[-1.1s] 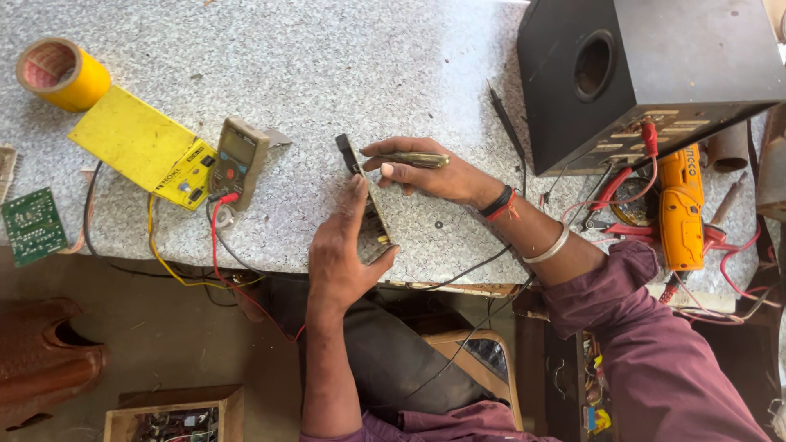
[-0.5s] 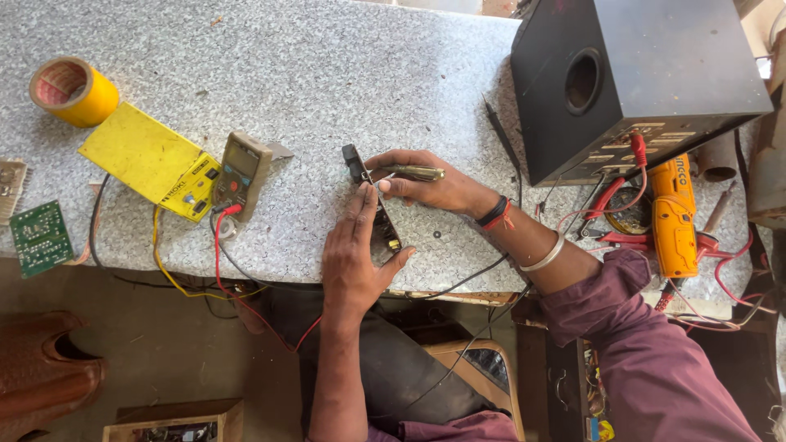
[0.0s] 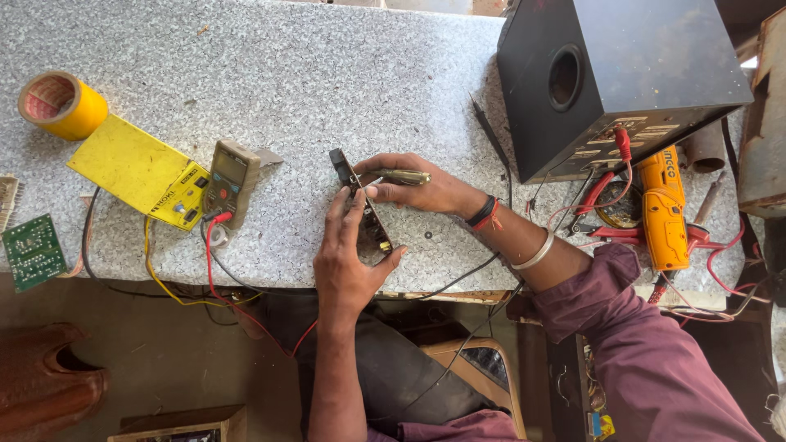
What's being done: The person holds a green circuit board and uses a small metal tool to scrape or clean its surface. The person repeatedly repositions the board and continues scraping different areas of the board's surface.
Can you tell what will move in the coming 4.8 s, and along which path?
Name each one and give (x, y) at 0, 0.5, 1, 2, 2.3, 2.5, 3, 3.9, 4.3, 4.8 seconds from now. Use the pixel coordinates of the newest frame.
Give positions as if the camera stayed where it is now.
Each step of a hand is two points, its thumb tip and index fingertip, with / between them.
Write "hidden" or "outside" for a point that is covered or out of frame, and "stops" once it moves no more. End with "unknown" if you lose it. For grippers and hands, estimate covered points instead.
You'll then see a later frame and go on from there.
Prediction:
green rectangular circuit board: (364, 206) (352, 206) (358, 206) (354, 186) (353, 190) (360, 191) (362, 194) (376, 197) stops
small metal scraping tool: (397, 177) (395, 178) (409, 161) (436, 142) (427, 148) (433, 142) (424, 154) stops
left hand: (409, 250)/(360, 190) (371, 250)/(325, 188) (344, 246)/(338, 198) (349, 231)/(304, 193) (350, 232)/(305, 193) (354, 232)/(311, 194) (366, 235)/(325, 195) (401, 243)/(345, 196) stops
right hand: (369, 192)/(354, 172) (370, 196)/(354, 176) (376, 170)/(371, 141) (403, 126)/(384, 131) (395, 148)/(390, 147) (402, 144)/(397, 143) (398, 155)/(394, 152) (386, 154)/(382, 156) (383, 163)/(382, 160) (387, 158)/(391, 153)

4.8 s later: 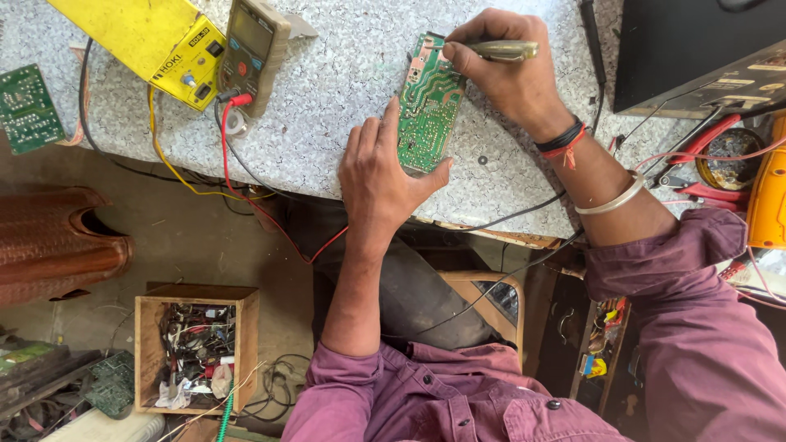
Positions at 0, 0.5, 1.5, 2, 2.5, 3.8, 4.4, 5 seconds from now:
small metal scraping tool: (491, 50) (493, 52) (491, 50) (503, 34) (509, 35) (499, 41) (491, 51) (498, 47)
right hand: (449, 48)/(455, 42) (448, 57)/(451, 47) (452, 51)/(454, 43) (459, 34)/(458, 29) (471, 30)/(463, 30) (455, 34)/(459, 42) (452, 46)/(454, 42) (454, 46)/(458, 43)

